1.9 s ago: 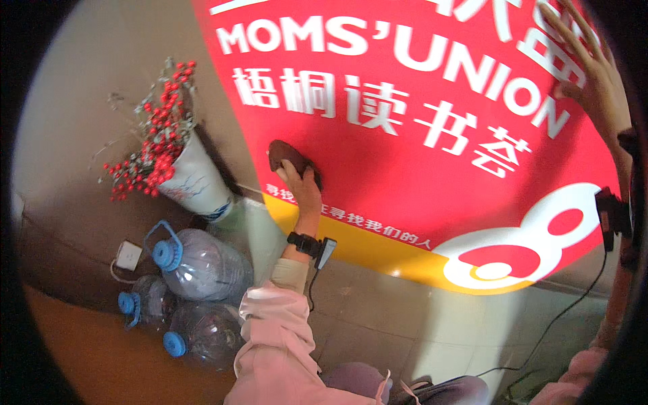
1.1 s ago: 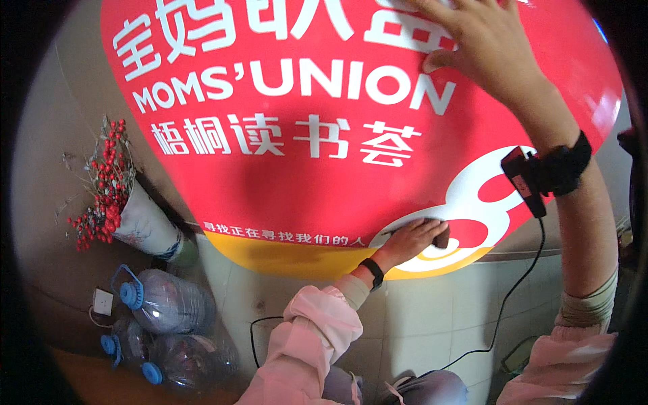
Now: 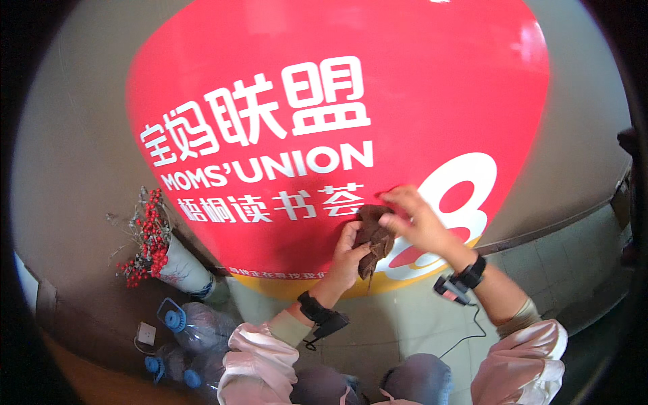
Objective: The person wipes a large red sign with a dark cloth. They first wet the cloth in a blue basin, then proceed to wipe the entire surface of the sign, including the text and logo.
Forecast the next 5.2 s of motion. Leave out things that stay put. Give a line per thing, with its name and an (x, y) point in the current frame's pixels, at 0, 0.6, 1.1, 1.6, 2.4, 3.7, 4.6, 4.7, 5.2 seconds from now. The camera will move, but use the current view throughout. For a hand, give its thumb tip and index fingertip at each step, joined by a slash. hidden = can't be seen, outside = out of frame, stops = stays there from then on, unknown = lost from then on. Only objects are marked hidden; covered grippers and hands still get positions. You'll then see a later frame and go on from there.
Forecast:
dark brown cloth: (374, 235) (436, 197) (437, 173) (386, 244) (392, 290) (409, 224) (413, 245) (377, 250) (503, 190)
left hand: (370, 244)/(369, 222) (329, 200)/(359, 175) (324, 191)/(365, 176) (321, 196)/(366, 179) (317, 200)/(363, 180) (319, 205)/(357, 180) unknown
right hand: (382, 222)/(383, 196) (440, 214)/(427, 198) (448, 193)/(424, 181) (390, 262)/(373, 256) (396, 300)/(387, 298) (401, 237)/(393, 228) (408, 257)/(409, 247) (375, 264)/(364, 255) (487, 198)/(509, 183)

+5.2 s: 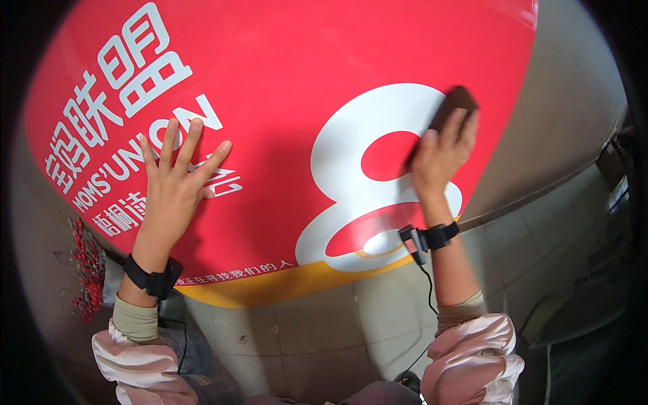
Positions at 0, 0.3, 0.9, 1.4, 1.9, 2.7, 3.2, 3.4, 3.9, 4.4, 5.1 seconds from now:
dark brown cloth: (448, 117) (477, 180) (383, 182) (327, 256) (355, 269) (418, 251) (477, 244) (464, 253) (449, 221) (446, 208) (370, 251)
right hand: (427, 132)/(454, 107) (471, 181)/(492, 177) (373, 200)/(376, 179) (329, 271)/(312, 268) (359, 280)/(347, 278) (423, 262)/(419, 259) (483, 245)/(486, 233) (479, 247)/(469, 236) (454, 213)/(470, 212) (443, 206)/(463, 198) (368, 274)/(360, 271)

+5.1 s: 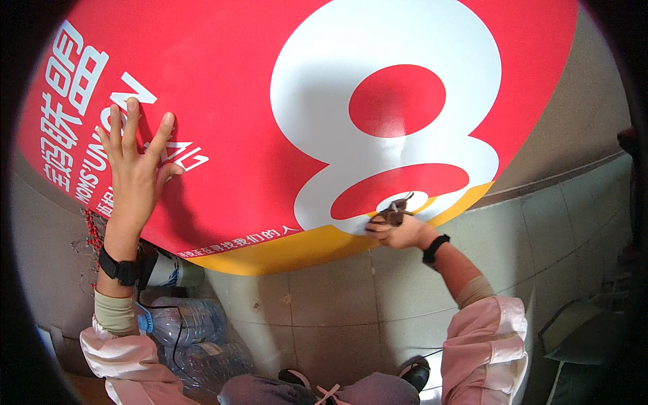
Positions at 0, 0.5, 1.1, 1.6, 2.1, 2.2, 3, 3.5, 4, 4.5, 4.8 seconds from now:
dark brown cloth: (390, 215) (518, 216) (334, 212) (441, 198) (480, 221) (481, 224) (484, 184) (440, 250) (488, 185) (448, 212) (411, 230)
right hand: (386, 241)/(378, 237) (499, 217)/(498, 216) (322, 224)/(308, 215) (435, 194)/(449, 184) (488, 215)/(506, 216) (485, 224)/(507, 220) (477, 179)/(496, 171) (461, 240)/(460, 237) (484, 184)/(495, 176) (449, 217)/(452, 210) (410, 237)/(415, 229)

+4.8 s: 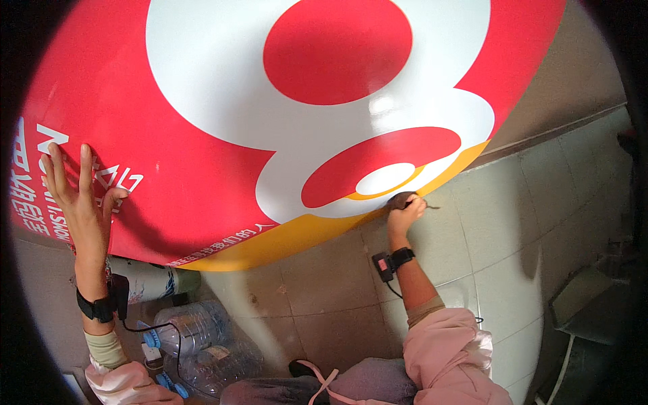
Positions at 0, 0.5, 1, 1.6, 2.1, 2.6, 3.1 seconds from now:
dark brown cloth: (403, 202) (308, 260) (433, 234) (474, 155) (434, 170) (280, 255) (482, 176)
right hand: (402, 210)/(407, 201) (312, 265)/(309, 250) (455, 226)/(439, 212) (480, 153)/(486, 144) (425, 181)/(444, 160) (290, 272)/(275, 268) (478, 180)/(488, 170)

